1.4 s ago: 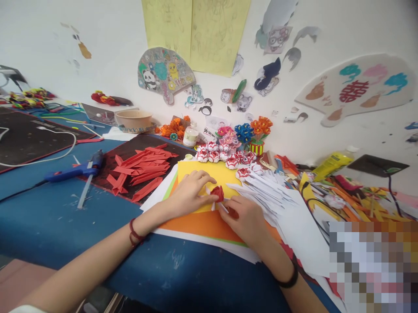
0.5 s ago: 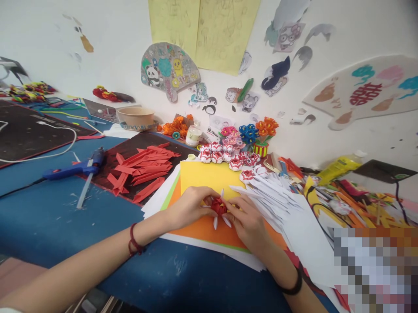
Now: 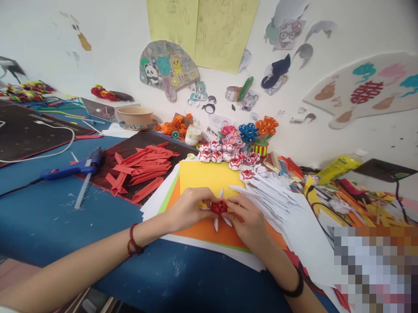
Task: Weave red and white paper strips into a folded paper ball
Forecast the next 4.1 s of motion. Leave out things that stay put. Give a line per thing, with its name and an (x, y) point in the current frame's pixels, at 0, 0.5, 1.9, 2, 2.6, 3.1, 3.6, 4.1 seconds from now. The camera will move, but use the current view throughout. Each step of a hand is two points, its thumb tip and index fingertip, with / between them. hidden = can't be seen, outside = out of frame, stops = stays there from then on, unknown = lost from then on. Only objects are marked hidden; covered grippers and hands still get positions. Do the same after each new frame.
red and white woven paper ball: (219, 207) (223, 215) (226, 222) (227, 223) (228, 224) (228, 224) (227, 199) (221, 201)
left hand: (218, 216)/(219, 206) (224, 226)/(233, 209) (230, 226)/(230, 227) (230, 226)/(230, 228) (234, 228)/(230, 229) (235, 229)/(236, 228) (229, 217)/(228, 188) (224, 209)/(223, 196)
right hand: (226, 210)/(220, 204) (228, 205)/(224, 205) (230, 206)/(232, 209) (229, 206)/(231, 209) (229, 206)/(231, 210) (228, 207)/(231, 210) (240, 200)/(239, 197) (230, 206)/(232, 188)

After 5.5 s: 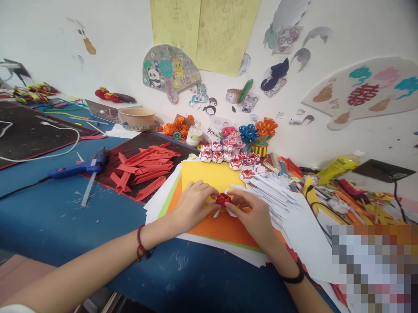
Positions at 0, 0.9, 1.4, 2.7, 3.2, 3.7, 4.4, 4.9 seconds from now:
red and white woven paper ball: (223, 201) (221, 200) (220, 200) (223, 202) (224, 201) (220, 204) (225, 199) (221, 192)
left hand: (220, 205)/(217, 200) (220, 197)/(221, 198) (215, 194)/(217, 199) (218, 206)/(217, 198) (224, 211)/(217, 202) (210, 193)/(212, 193) (213, 199)/(215, 196) (215, 198)/(210, 201)
right hand: (226, 202)/(228, 194) (219, 205)/(221, 186) (221, 205)/(222, 186) (226, 209)/(226, 191) (226, 207)/(228, 190) (228, 208)/(230, 211) (239, 199)/(235, 205) (226, 208)/(229, 204)

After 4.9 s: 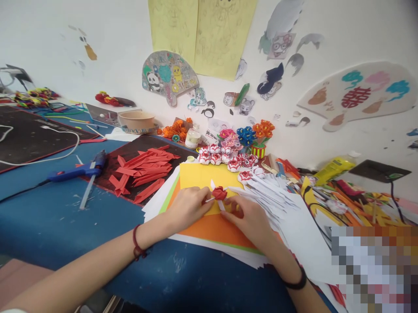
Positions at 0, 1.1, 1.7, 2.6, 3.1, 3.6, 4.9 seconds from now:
left hand: (212, 200)/(208, 202) (216, 202)/(221, 199) (221, 206)/(220, 201) (216, 201)/(218, 201) (217, 202)/(216, 204) (217, 203)/(216, 204) (223, 205)/(220, 208)
right hand: (223, 210)/(226, 205) (237, 203)/(232, 205) (239, 200)/(234, 204) (238, 201)/(232, 205) (229, 204)/(230, 196) (227, 204)/(227, 201) (228, 207)/(225, 209)

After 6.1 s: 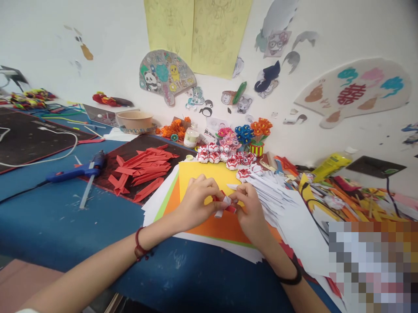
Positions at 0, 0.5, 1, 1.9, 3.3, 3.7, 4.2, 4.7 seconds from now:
red and white woven paper ball: (226, 203) (219, 197) (220, 197) (215, 199) (215, 200) (214, 199) (222, 193) (220, 189)
left hand: (228, 202)/(223, 206) (226, 196)/(220, 201) (221, 190)/(218, 197) (224, 197)/(220, 202) (221, 194)/(216, 198) (217, 192)/(218, 187) (224, 200)/(221, 198) (222, 200)/(222, 197)
right hand: (232, 199)/(230, 205) (228, 203)/(227, 205) (225, 206)/(221, 212) (221, 209)/(218, 215) (223, 205)/(230, 202) (223, 206)/(221, 210) (224, 201)/(232, 216) (227, 203)/(224, 203)

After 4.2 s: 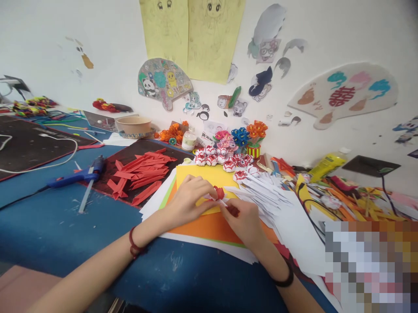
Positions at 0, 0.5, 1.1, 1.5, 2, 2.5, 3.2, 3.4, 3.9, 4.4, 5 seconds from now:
left hand: (218, 202)/(216, 200) (217, 202)/(217, 199) (217, 202)/(219, 199) (218, 203)/(220, 199) (221, 205)/(223, 200) (219, 205)/(223, 201) (218, 203)/(220, 203) (216, 204)/(215, 207) (218, 210)/(210, 213) (218, 202)/(216, 206) (219, 195)/(216, 201)
right hand: (220, 202)/(227, 217) (222, 205)/(219, 205) (223, 203)/(221, 203) (224, 203)/(222, 201) (227, 202)/(224, 204) (226, 203)/(224, 206) (224, 203)/(223, 209) (224, 202)/(222, 206) (226, 210)/(224, 221) (227, 199)/(226, 207) (221, 203)/(226, 206)

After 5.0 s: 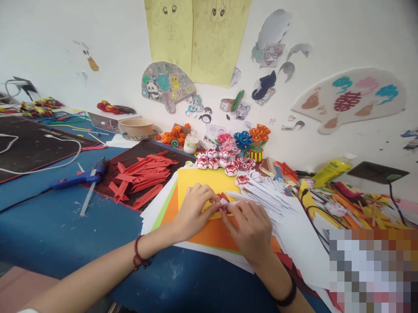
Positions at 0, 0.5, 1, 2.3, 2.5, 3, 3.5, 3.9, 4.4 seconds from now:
red and white woven paper ball: (223, 202) (227, 199) (218, 206) (219, 202) (218, 202) (214, 207) (214, 208) (217, 205) (218, 198)
left hand: (221, 202)/(218, 207) (225, 202)/(221, 208) (219, 196)/(215, 200) (220, 206)/(218, 195) (219, 206)/(219, 193) (217, 198)/(217, 193) (214, 199)/(219, 194) (217, 206)/(224, 200) (222, 215)/(225, 208)
right hand: (223, 210)/(228, 213) (226, 211)/(227, 218) (225, 216)/(221, 223) (225, 213)/(222, 220) (224, 214)/(221, 220) (220, 218)/(219, 226) (219, 216)/(233, 218) (223, 216)/(227, 225) (224, 211)/(223, 215)

